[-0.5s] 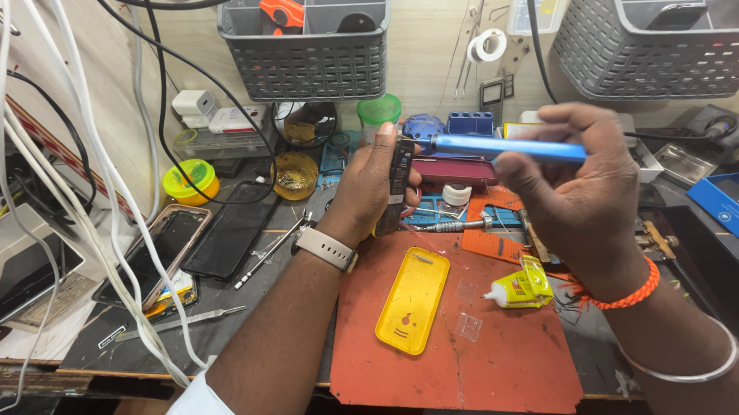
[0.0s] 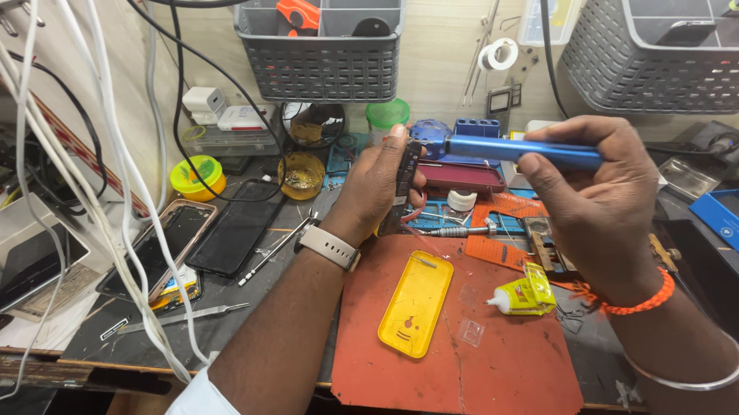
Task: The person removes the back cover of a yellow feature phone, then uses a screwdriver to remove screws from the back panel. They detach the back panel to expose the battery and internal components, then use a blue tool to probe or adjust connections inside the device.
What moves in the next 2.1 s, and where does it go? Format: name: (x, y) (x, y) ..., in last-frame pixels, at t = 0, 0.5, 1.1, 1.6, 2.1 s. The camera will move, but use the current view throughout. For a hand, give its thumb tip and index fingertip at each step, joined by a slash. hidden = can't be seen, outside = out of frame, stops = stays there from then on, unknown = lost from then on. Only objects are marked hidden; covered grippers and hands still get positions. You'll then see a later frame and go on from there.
black and yellow feature phone: (403, 184) (376, 219) (394, 240) (387, 217) (384, 210)
blue screwdriver: (516, 151) (508, 192) (504, 210) (539, 173) (536, 165)
left hand: (395, 128)/(423, 157) (404, 158)/(412, 212) (436, 185)/(437, 246) (412, 154)/(430, 218) (402, 143)/(428, 205)
right hand: (529, 160)/(552, 133) (517, 195)/(526, 165) (516, 215)/(514, 188) (552, 173)/(568, 142) (551, 164)/(570, 133)

